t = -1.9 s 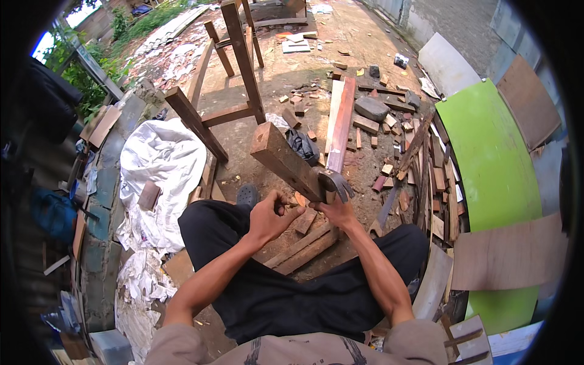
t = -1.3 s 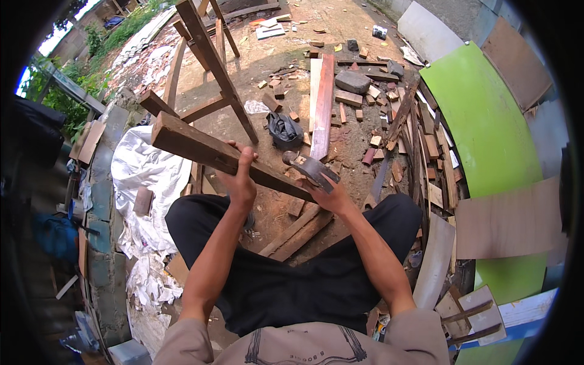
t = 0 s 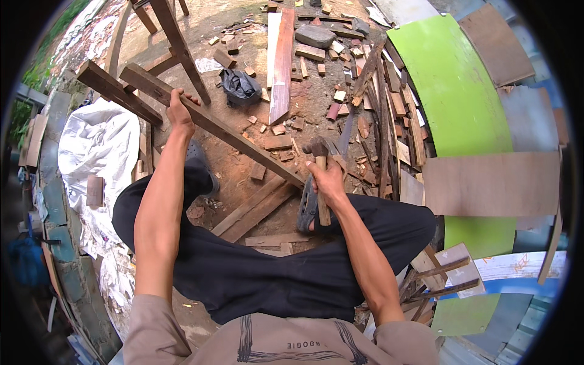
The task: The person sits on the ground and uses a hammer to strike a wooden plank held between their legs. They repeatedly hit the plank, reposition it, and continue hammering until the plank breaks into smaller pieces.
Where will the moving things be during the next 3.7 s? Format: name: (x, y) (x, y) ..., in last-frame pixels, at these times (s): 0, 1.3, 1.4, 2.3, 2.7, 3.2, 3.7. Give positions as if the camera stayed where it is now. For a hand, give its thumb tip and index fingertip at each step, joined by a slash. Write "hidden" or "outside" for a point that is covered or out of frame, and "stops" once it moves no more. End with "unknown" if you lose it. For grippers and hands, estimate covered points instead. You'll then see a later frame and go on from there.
long brown wooden beam: (217, 128) (207, 140) (205, 143) (205, 161) (205, 163) stops
claw hammer with wooden handle: (321, 164) (286, 166) (292, 164) (289, 166) (282, 169) (284, 161) (283, 158)
left hand: (180, 87)/(188, 95) (167, 107)/(175, 112) (166, 110)/(172, 114) (156, 134)/(163, 138) (157, 135)/(162, 139) stops
right hand: (307, 162)/(313, 163) (290, 169)/(291, 164) (288, 168)/(289, 163) (292, 169)/(290, 162) (287, 172)/(288, 167) (280, 166)/(278, 161) (273, 163)/(274, 162)

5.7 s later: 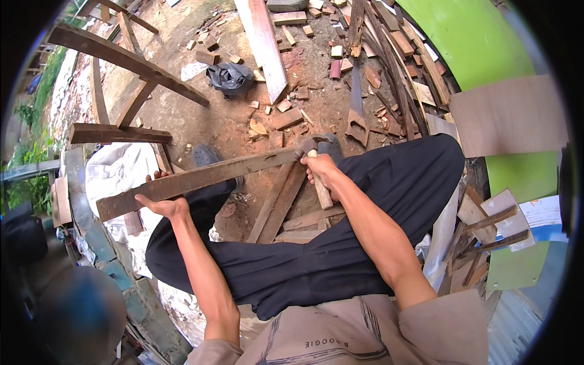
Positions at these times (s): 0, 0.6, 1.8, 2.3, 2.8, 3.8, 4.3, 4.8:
long brown wooden beam: (203, 177) (196, 170) (203, 182) (204, 200) stops
claw hammer with wooden handle: (315, 164) (320, 154) (329, 154) (297, 160) (290, 159) (281, 158) (281, 155) (288, 146)
left hand: (134, 197)/(150, 176) (127, 198)/(141, 169) (122, 209)/(125, 204) (138, 232)/(139, 226) (136, 228)/(138, 223) stops
right hand: (302, 162)/(306, 167) (310, 145)/(313, 150) (318, 151)/(319, 153) (284, 165)/(287, 166) (279, 166)/(284, 165) (272, 165)/(277, 162) (271, 163)/(276, 160) (276, 156)/(281, 154)

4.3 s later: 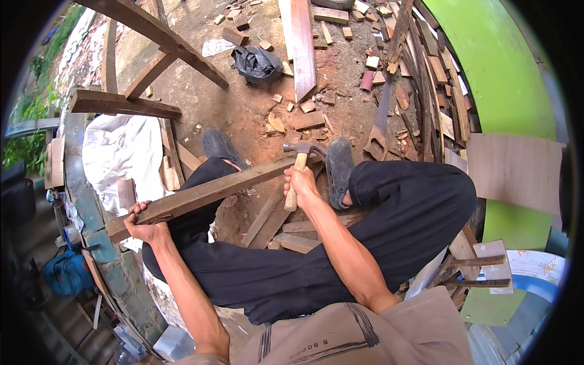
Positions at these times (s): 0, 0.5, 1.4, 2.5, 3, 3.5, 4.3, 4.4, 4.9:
claw hammer with wooden handle: (299, 164) (308, 156) (305, 151) (327, 154) (303, 163) (292, 163) (312, 141) (325, 137) (327, 142)
right hand: (287, 170)/(293, 168) (294, 164)/(300, 163) (293, 160)/(296, 160) (304, 160)/(309, 161) (297, 168)/(302, 167) (286, 173)/(289, 173) (297, 152)/(301, 151) (305, 146)/(310, 146) (309, 149)/(313, 150)

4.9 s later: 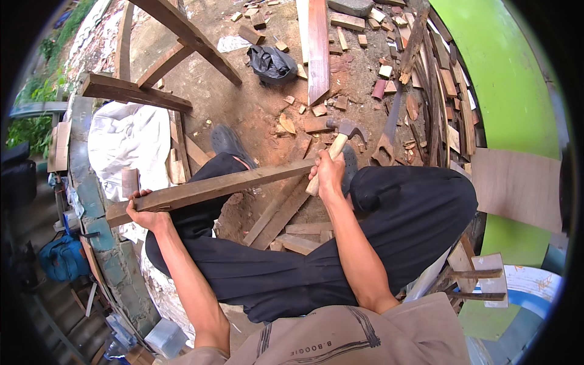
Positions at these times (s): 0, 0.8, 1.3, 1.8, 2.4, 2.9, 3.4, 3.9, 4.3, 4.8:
long brown wooden beam: (214, 188) (227, 174) (224, 171) (235, 161) (248, 162) (240, 159) stops
claw hammer with wooden handle: (337, 147) (336, 162) (369, 159) (388, 166) (359, 162) (394, 144) (348, 144) (338, 137) (324, 147) (320, 146)
left hand: (130, 202)/(133, 195) (161, 179)/(156, 177) (163, 171)/(156, 168) (183, 154)/(172, 146) (170, 162)/(167, 160) (167, 157)/(170, 157) (166, 168)/(171, 169) stops
right hand: (319, 152)/(323, 154) (324, 166)/(325, 168) (359, 157)/(359, 160) (376, 169)/(377, 172) (346, 167)/(348, 170) (376, 144)/(379, 144) (335, 146)/(337, 148) (326, 146)/(329, 149) (316, 157)/(318, 160) (317, 162)/(321, 164)

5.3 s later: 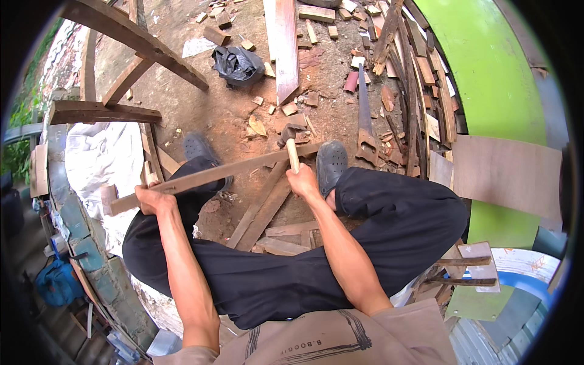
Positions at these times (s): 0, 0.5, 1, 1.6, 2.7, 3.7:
claw hammer with wooden handle: (292, 151) (295, 149) (357, 112) (330, 123) (307, 131) (327, 124)
left hand: (143, 183)/(146, 185) (142, 184)/(147, 186) (142, 186)/(139, 185) (141, 189)/(140, 189) (141, 196)/(142, 197) (139, 189)/(142, 191)
right hand: (293, 167)/(298, 167) (295, 164)/(299, 164) (327, 136)/(330, 139) (309, 147)/(312, 151) (293, 157)/(302, 158) (302, 152)/(308, 150)

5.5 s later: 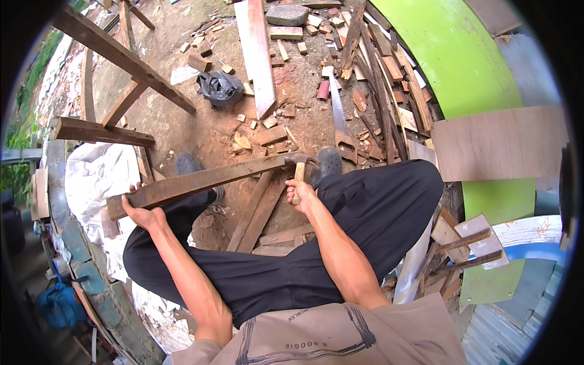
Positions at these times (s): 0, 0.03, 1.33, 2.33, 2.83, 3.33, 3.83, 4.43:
long brown wooden beam: (204, 179) (204, 180) (204, 183) (211, 190) stops
claw hammer with wooden handle: (299, 171) (299, 171) (319, 150) (310, 138) (310, 145) (304, 152) (280, 160) (280, 141)
left hand: (120, 197)/(128, 188) (119, 199)/(127, 190) (115, 204)/(123, 200) (123, 210)/(129, 209) (123, 207)/(128, 207) (124, 206)/(129, 205) (126, 205)/(130, 204) (129, 208)/(133, 208)
right hand: (286, 181)/(290, 184) (286, 182)/(290, 185) (294, 160)/(298, 164) (284, 157)/(289, 160) (282, 161)/(287, 164) (281, 162)/(285, 165) (271, 172)/(276, 174) (268, 163)/(272, 163)

